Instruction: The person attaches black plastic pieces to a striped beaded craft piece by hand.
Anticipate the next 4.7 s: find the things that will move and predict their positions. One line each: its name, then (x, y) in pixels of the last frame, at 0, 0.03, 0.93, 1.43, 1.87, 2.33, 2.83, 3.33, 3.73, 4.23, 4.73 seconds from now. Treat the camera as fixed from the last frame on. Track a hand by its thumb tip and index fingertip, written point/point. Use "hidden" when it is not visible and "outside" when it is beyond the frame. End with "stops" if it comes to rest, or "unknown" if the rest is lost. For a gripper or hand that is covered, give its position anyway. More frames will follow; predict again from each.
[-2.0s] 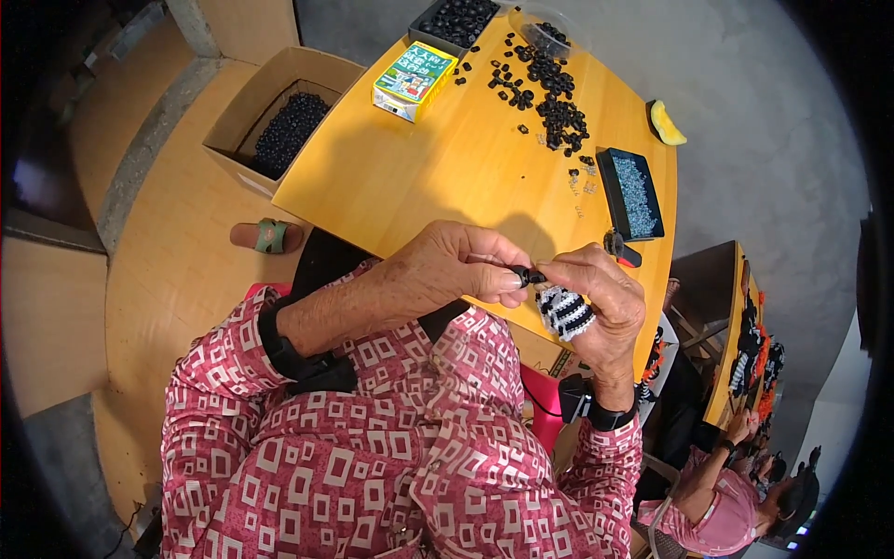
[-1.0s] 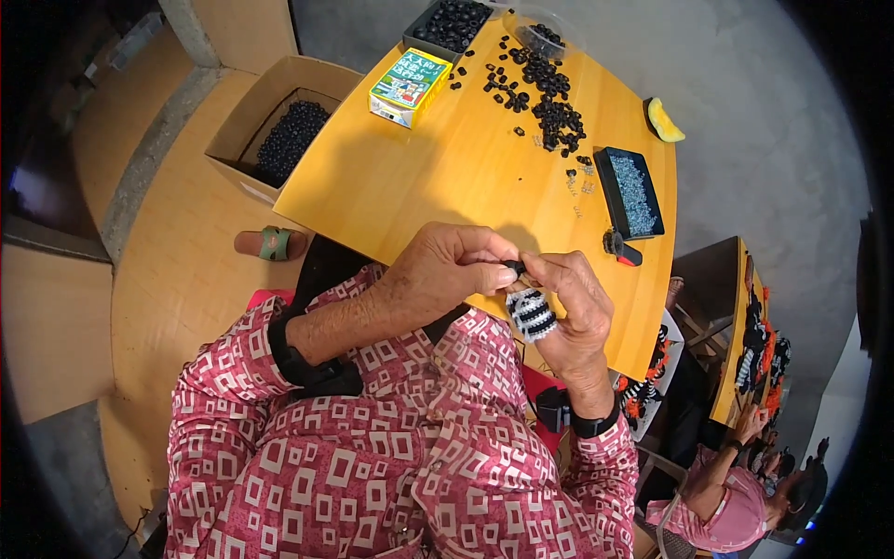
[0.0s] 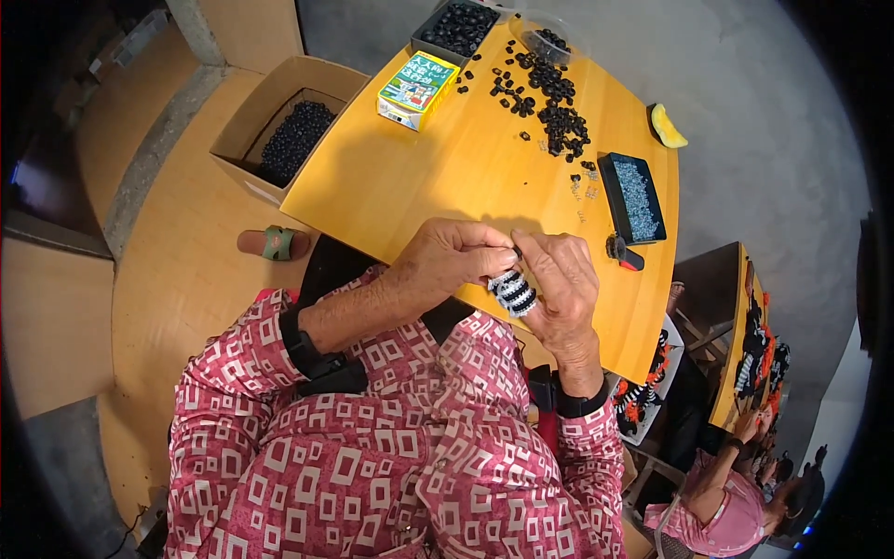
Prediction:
round black plastic shell: (514, 254) (515, 256) (510, 268) (510, 255) (501, 252) (492, 249) (483, 247) (486, 246) (486, 225) (509, 245) (510, 207)
black plastic cylindrical insert: hidden hidden (518, 268) hidden hidden hidden (502, 252) (503, 253) (521, 244) hidden hidden
left hand: (508, 258)/(513, 264) (508, 258)/(513, 264) (503, 281)/(506, 277) (503, 264)/(502, 265) (501, 265)/(505, 263) (505, 252)/(509, 258) (499, 262)/(500, 257) (503, 254)/(505, 256) (507, 233)/(509, 233) (503, 242)/(509, 235) (503, 204)/(514, 204)
right hand: (511, 269)/(523, 232) (513, 270)/(523, 234) (523, 295)/(526, 266) (521, 281)/(524, 260) (515, 285)/(519, 249) (516, 272)/(520, 233) (513, 283)/(516, 270) (512, 270)/(513, 236) (514, 266)/(521, 237) (516, 259)/(523, 236) (499, 257)/(510, 231)

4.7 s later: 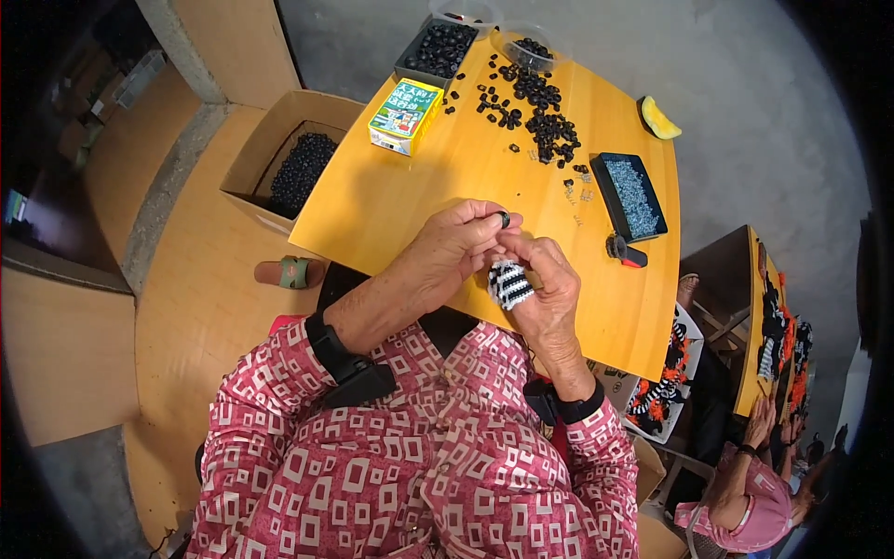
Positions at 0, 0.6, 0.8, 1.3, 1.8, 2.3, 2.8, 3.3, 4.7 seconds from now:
round black plastic shell: (503, 219) (504, 219) (504, 224) (513, 235) (513, 245) (519, 252) (514, 255) (518, 259) (515, 291)
black plastic cylindrical insert: hidden (516, 235) (524, 241) (531, 256) (526, 259) (534, 262) (526, 264) (534, 266) (527, 287)
left hand: (495, 218)/(507, 216) (500, 216)/(510, 216) (496, 220)/(502, 218) (505, 233)/(509, 229) (515, 252)/(514, 243) (515, 256)/(519, 248) (514, 260)/(516, 251) (515, 264)/(519, 256) (508, 289)/(516, 285)
right hand: (497, 268)/(505, 242) (512, 251)/(521, 231) (523, 263)/(532, 237) (529, 274)/(540, 249) (528, 278)/(538, 253) (528, 275)/(543, 255) (531, 283)/(532, 255) (538, 287)/(545, 262) (534, 307)/(534, 278)

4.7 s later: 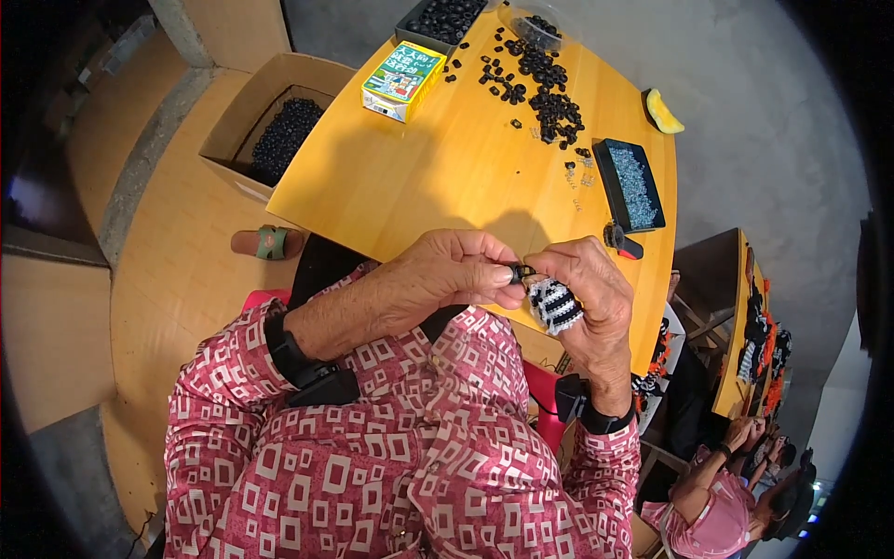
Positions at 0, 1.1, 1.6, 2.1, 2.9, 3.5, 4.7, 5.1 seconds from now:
round black plastic shell: (513, 274) (501, 261) (503, 259) (507, 255) (502, 271) (496, 273) (485, 248) (328, 124)
black plastic cylindrical insert: (527, 271) (507, 262) hidden hidden hidden hidden (491, 249) (333, 131)
left hand: (506, 272)/(513, 267) (503, 267)/(511, 259) (500, 260)/(508, 262) (500, 261)/(504, 257) (496, 282)/(491, 284) (491, 289)/(470, 293) (481, 256)/(488, 234) (317, 131)/(329, 106)
right hand: (533, 293)/(536, 262) (499, 288)/(503, 247) (496, 285)/(508, 243) (520, 282)/(521, 243) (518, 292)/(517, 268) (515, 289)/(522, 278) (512, 263)/(510, 240) (579, 232)/(589, 208)

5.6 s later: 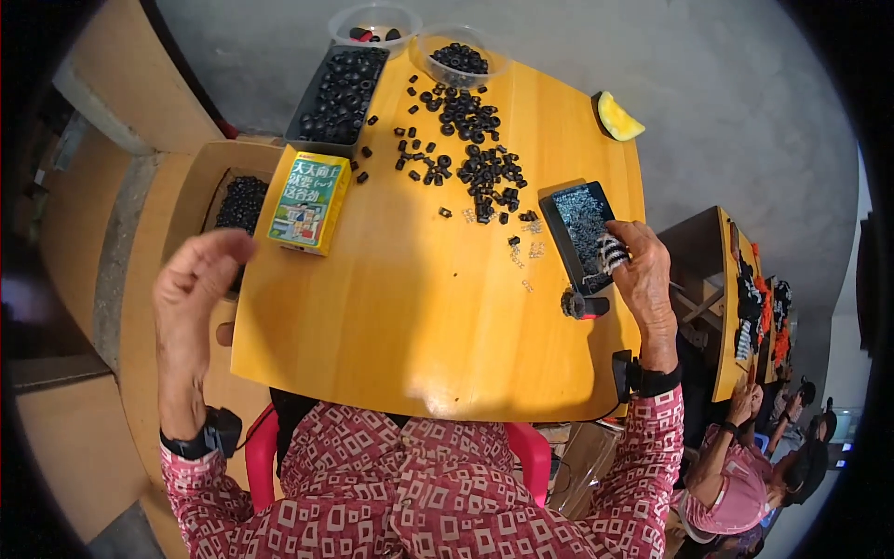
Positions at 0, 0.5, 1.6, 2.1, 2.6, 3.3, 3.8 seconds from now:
left hand: (233, 264)/(240, 235) (380, 325)/(394, 314) (424, 321)/(430, 314) (417, 287)/(429, 278) (416, 303)/(428, 298) (405, 298)/(421, 292) (405, 300)/(422, 293)
right hand: (617, 251)/(612, 225) (599, 250)/(588, 220) (493, 160)/(473, 143) (446, 305)/(427, 263) (449, 326)/(430, 284) (482, 234)/(468, 207) (512, 240)/(515, 222)

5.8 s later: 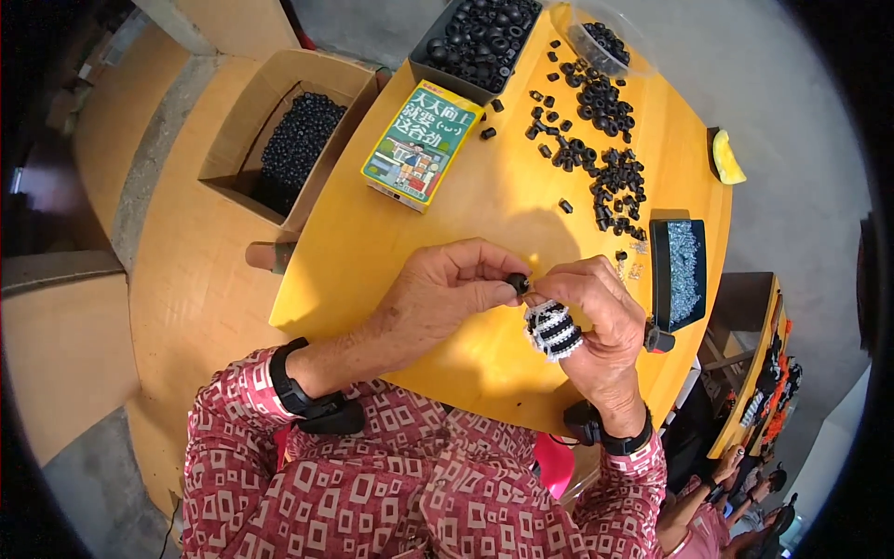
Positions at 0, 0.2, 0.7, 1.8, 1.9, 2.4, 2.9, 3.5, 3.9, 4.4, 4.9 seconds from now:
round black plastic shell: (517, 284) (529, 287) (539, 294) (534, 295) (532, 298) (532, 291) (541, 266) (557, 279) (560, 284) (561, 289) (560, 291)
black plastic cylindrical insert: (566, 205) (566, 205) (566, 205) (566, 205) (566, 205) (563, 239) (559, 282) (567, 302) (570, 307) (572, 312) (572, 314)
left hand: (509, 294)/(522, 272) (523, 300)/(532, 277) (530, 303)/(542, 283) (526, 305)/(535, 288) (525, 308)/(535, 289) (526, 303)/(533, 288) (537, 283)/(540, 257) (553, 294)/(557, 273) (554, 302)/(559, 275) (556, 308)/(562, 281) (556, 311)/(563, 283)
right hand: (534, 313)/(542, 289) (545, 317)/(550, 294) (550, 321)/(563, 293) (546, 337)/(552, 296) (556, 329)/(560, 291) (573, 225)/(569, 197) (555, 300)/(566, 276) (557, 316)/(579, 293) (560, 319)/(581, 296) (561, 323)/(581, 303) (564, 325)/(583, 307)

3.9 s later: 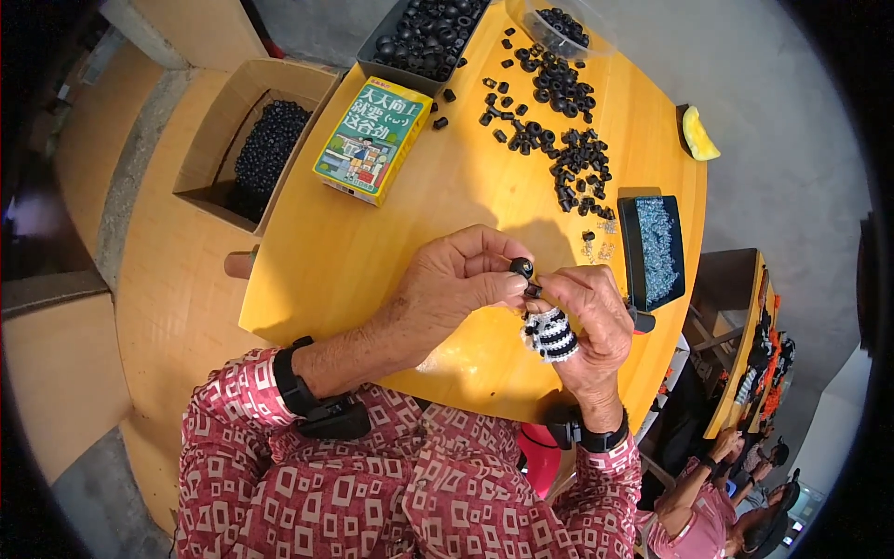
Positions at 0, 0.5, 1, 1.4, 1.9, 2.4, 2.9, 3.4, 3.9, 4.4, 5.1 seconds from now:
round black plastic shell: (521, 268) (523, 274) (522, 276) (523, 277) (526, 282) (530, 290) (528, 294) (522, 300) stops
black plastic cylindrical insert: (532, 291) (535, 296) (536, 298) (536, 299) (539, 298) (556, 292) (547, 294) (537, 301) (530, 309) (543, 301) (527, 308)
left hand: (516, 287)/(521, 260) (518, 293)/(524, 265) (519, 296)/(526, 268) (519, 296)/(525, 268) (521, 299)/(528, 275) (522, 301)/(530, 282) (521, 306)/(530, 286) (516, 313)/(527, 295) (510, 317)/(518, 297) stops
right hand: (525, 304)/(544, 279) (526, 308)/(544, 286) (530, 309)/(546, 290) (528, 308)/(546, 288) (531, 320)/(540, 291) (543, 314)/(564, 285) (545, 318)/(555, 283) (543, 326)/(547, 289) (551, 334)/(545, 298) (551, 324)/(556, 292) (556, 336)/(540, 294)

